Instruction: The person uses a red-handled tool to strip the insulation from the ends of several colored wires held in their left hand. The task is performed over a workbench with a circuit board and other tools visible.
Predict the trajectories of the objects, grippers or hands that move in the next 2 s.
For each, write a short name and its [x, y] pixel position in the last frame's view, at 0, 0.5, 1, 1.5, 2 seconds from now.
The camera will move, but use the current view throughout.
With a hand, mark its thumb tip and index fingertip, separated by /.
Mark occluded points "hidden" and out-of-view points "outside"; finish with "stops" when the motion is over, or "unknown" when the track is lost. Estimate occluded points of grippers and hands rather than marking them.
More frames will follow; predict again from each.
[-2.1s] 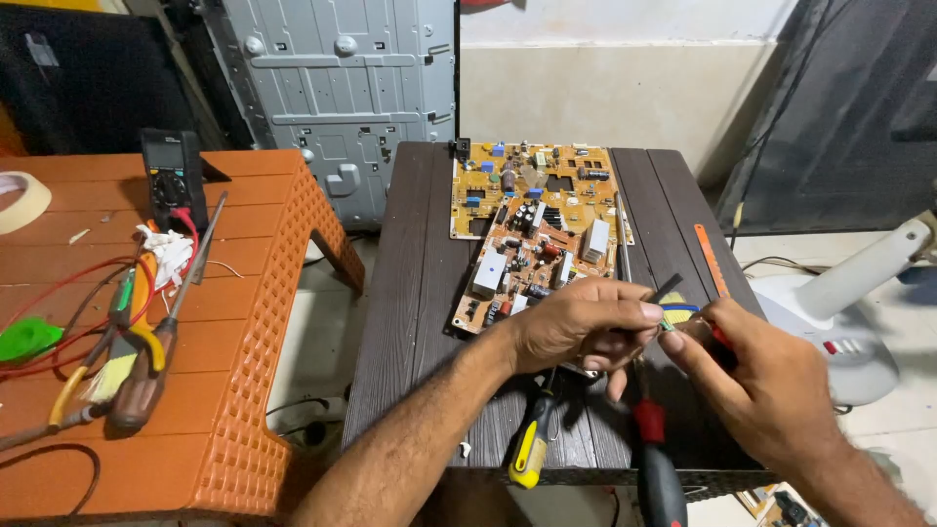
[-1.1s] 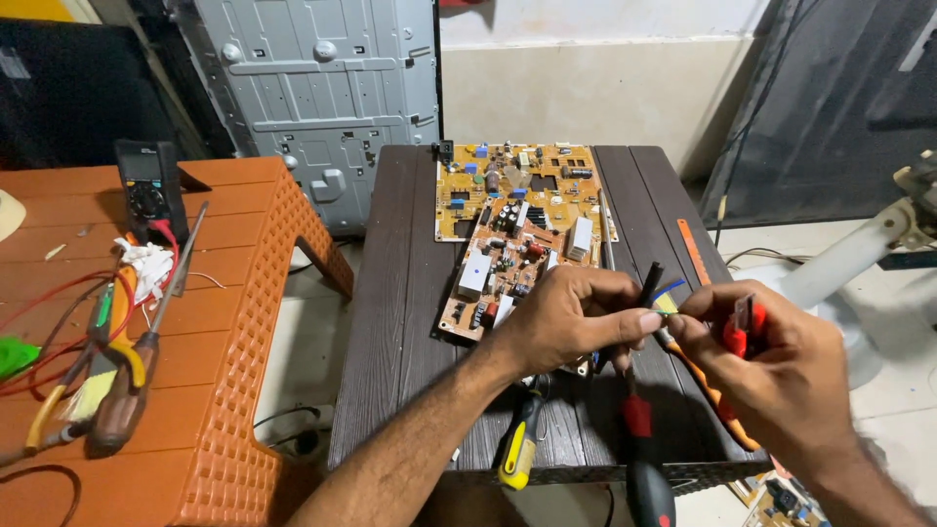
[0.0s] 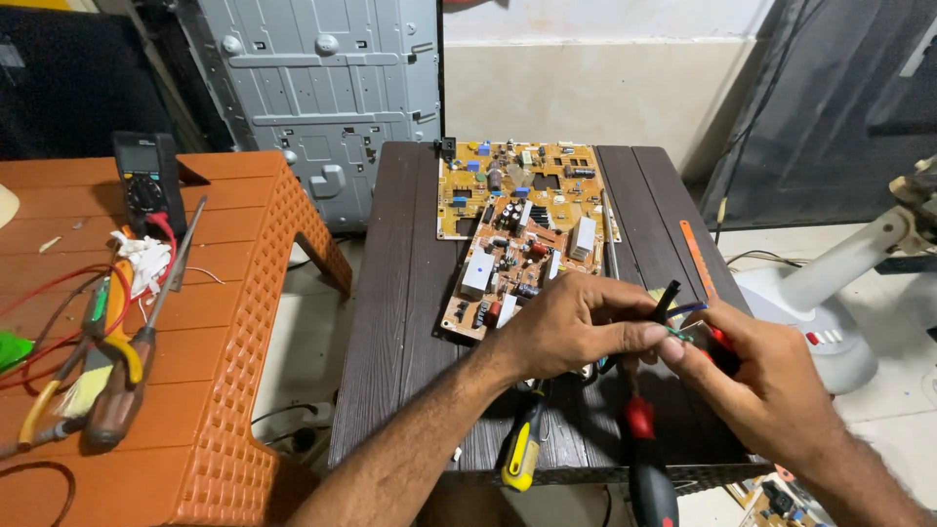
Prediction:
bundle of colored wires: [665, 318] [665, 332] [666, 342] [670, 340] [643, 290]
red utility knife: [719, 346] [710, 368] [704, 379] [715, 375] [741, 328]
left hand: [663, 338]/[672, 346] [663, 348]/[670, 356] [665, 359]/[658, 369] [661, 362]/[681, 357] [645, 313]/[631, 330]
right hand: [670, 345]/[664, 337] [664, 368]/[691, 378] [654, 377]/[671, 396] [673, 370]/[652, 388] [708, 313]/[720, 282]

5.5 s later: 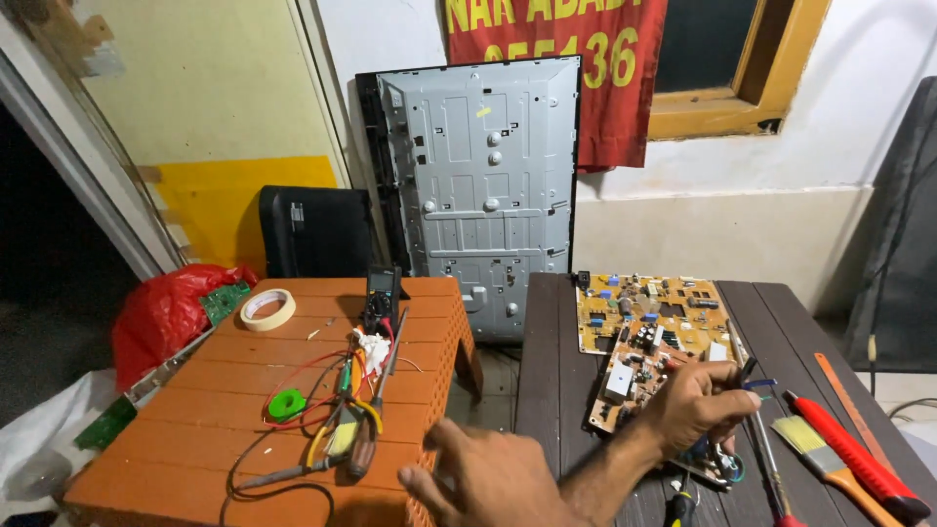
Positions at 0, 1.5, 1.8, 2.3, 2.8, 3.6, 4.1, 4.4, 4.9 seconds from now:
bundle of colored wires: [744, 385] [761, 400] [766, 399] [774, 401] [781, 404] [756, 396] [775, 402] [787, 401] [787, 400]
yellow-handled pliers: [347, 411] [806, 523] [808, 492] [811, 448] [805, 454] [785, 431] [810, 451] [824, 449] [809, 438]
left hand: [753, 402]/[738, 410] [774, 416]/[759, 424] [782, 419]/[766, 428] [788, 421]/[774, 432] [795, 423]/[785, 437] [772, 413]/[761, 427] [781, 411]/[772, 428] [794, 411]/[778, 431] [793, 413]/[775, 420]
right hand: [401, 468]/[436, 453] outside/[722, 503] [851, 507]/[832, 431] [805, 463]/[787, 447] [789, 461]/[762, 438] [788, 460]/[765, 429] [778, 448]/[807, 482] [794, 447]/[815, 488] [795, 447]/[804, 488]

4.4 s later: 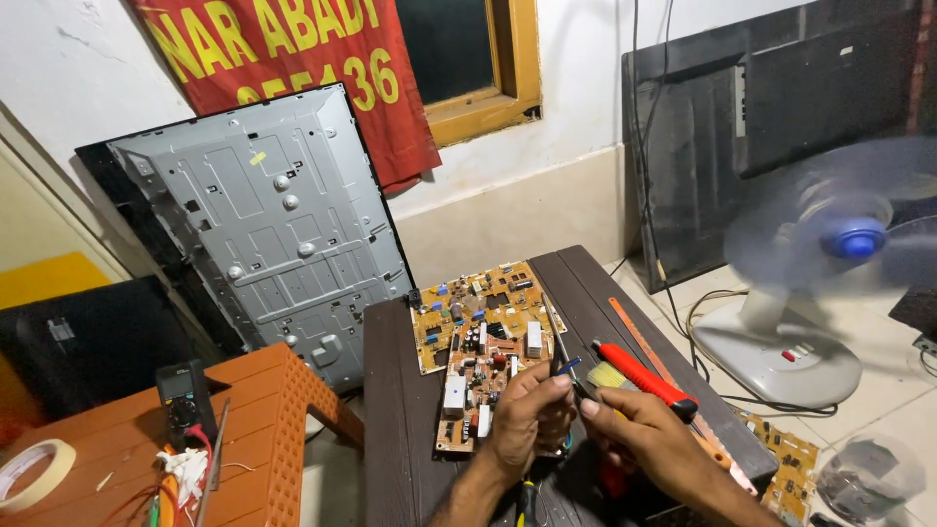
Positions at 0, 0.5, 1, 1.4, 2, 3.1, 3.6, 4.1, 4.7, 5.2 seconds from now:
bundle of colored wires: [561, 370] [565, 368] [569, 363] [572, 362] [573, 365] [575, 368] [573, 368] [588, 377] stops
yellow-handled pliers: [599, 401] [590, 395] [594, 383] [596, 379] [594, 381] [607, 397] [606, 396] [613, 398] stops
left hand: [566, 379]/[562, 401] [572, 377]/[561, 390] [577, 372]/[580, 385] [577, 371]/[578, 387] [579, 373]/[583, 385] [585, 377]/[582, 393] [580, 380]/[576, 394] [603, 387]/[595, 406] [600, 384]/[577, 414] [599, 387]/[581, 414]
right hand: [582, 407]/[606, 436] [585, 405]/[602, 438] [584, 392]/[603, 425] [587, 387]/[600, 422] [595, 392]/[585, 344] [593, 402]/[585, 402] [589, 402]/[576, 402] [602, 399]/[595, 396] [588, 401]/[610, 417] [592, 401]/[603, 415]

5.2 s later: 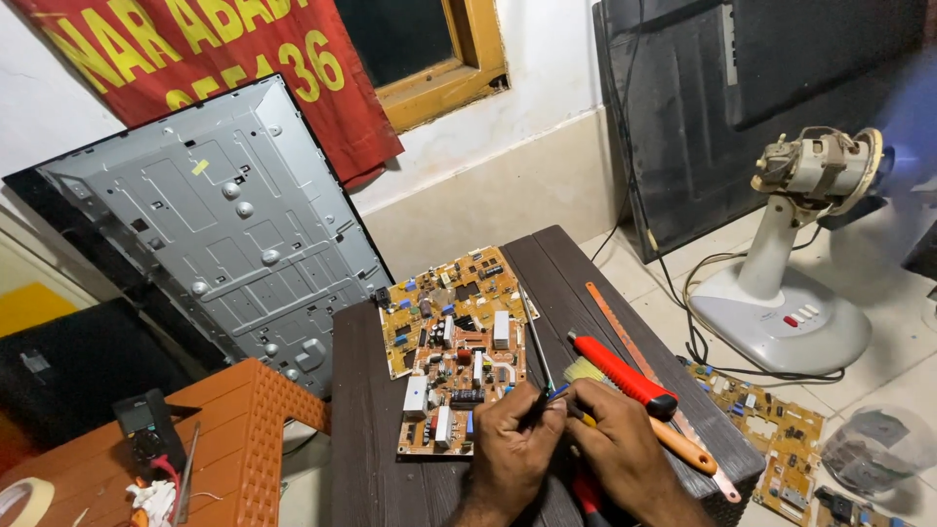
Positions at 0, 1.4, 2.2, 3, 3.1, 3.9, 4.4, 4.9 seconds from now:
bundle of colored wires: [549, 397] [549, 395] [551, 397] [538, 389] [531, 385] [519, 375] [504, 366] [512, 369]
yellow-handled pliers: [581, 416] [589, 414] [589, 410] [583, 408] [582, 409] [567, 402] stops
left hand: [559, 402]/[541, 434] [559, 401]/[546, 430] [558, 402]/[536, 432] [549, 405]/[541, 427] [541, 398]/[538, 420] [524, 385]/[536, 405] [508, 378]/[520, 397] [518, 379]/[529, 401]
right hand: [557, 414]/[569, 429] [553, 418]/[565, 423] [553, 418]/[561, 420] [553, 418]/[551, 415] [549, 418]/[554, 425] [564, 417]/[541, 384] [575, 419]/[548, 384] [563, 420]/[541, 386]

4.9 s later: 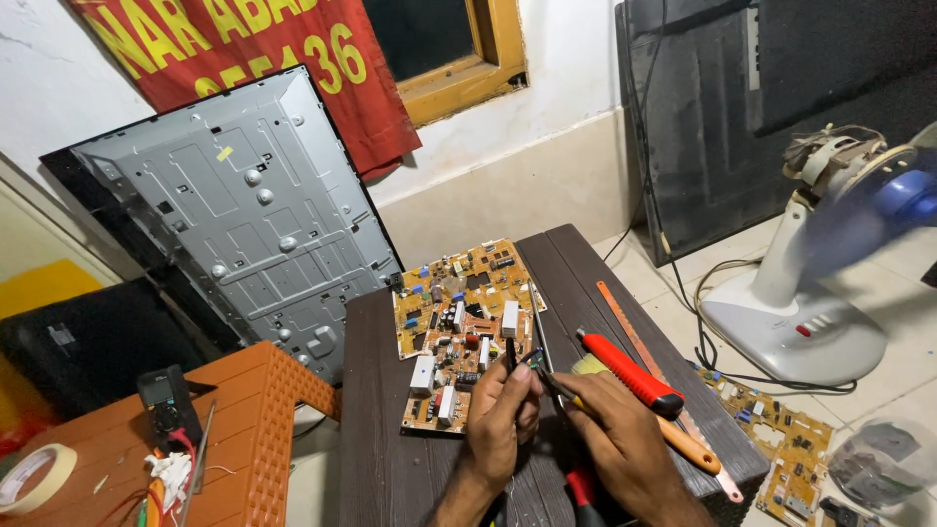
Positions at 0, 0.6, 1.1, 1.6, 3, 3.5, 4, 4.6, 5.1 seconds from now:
bundle of colored wires: [521, 360] [523, 362] [527, 363] [528, 363] [534, 372] [538, 376] [520, 364] [562, 393] [555, 390]
yellow-handled pliers: [571, 395] [558, 389] [560, 391] [561, 391] [581, 412] [587, 419] [594, 405] [617, 401] [609, 411]
left hand: [526, 370]/[536, 393] [529, 370]/[537, 389] [534, 372]/[543, 388] [534, 372]/[541, 390] [539, 381]/[541, 405] [542, 382]/[544, 408] [522, 376]/[529, 403] [569, 402]/[564, 425] [556, 391]/[561, 404]
right hand: [570, 412]/[549, 378] [566, 411]/[546, 376] [568, 415]/[545, 379] [565, 415]/[547, 381] [557, 418]/[560, 415] [562, 417]/[575, 430] [575, 405]/[567, 390] [587, 404]/[579, 402] [574, 421]/[562, 414]

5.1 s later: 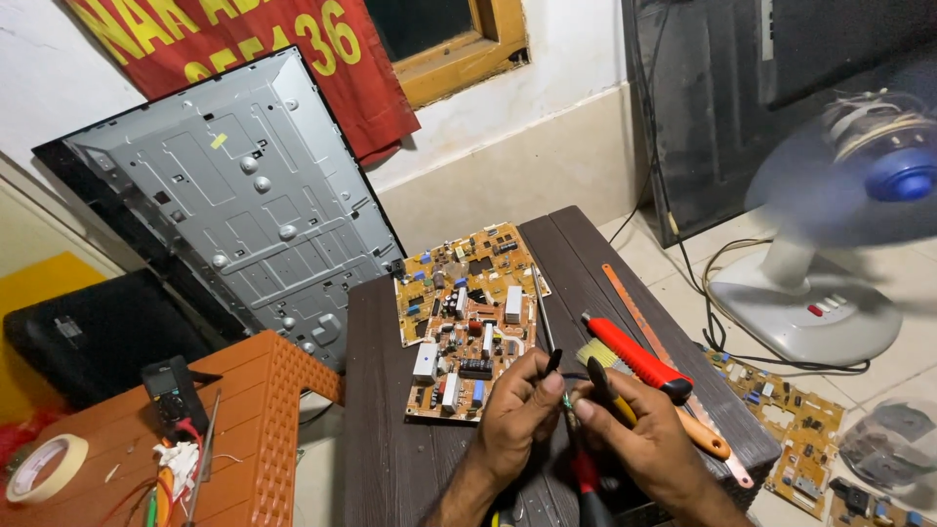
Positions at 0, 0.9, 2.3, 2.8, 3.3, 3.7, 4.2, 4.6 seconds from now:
bundle of colored wires: [558, 376] [546, 381] [545, 388] [545, 390] [544, 388] [541, 384] [538, 382] [535, 379]
yellow-handled pliers: [613, 397] [573, 404] [573, 415] stops
left hand: [559, 378]/[564, 391] [546, 380]/[533, 399] [545, 386]/[524, 403] [546, 392]/[530, 409] [548, 389]/[523, 406] [543, 385]/[521, 402] [539, 384]/[527, 398] [536, 381]/[529, 396]
right hand: [577, 408]/[566, 400] [587, 412]/[555, 388] [587, 423]/[576, 429] [585, 421]/[575, 428] [583, 420]/[577, 430] [572, 437]/[562, 426] [563, 425]/[562, 424] [558, 424]/[566, 431]

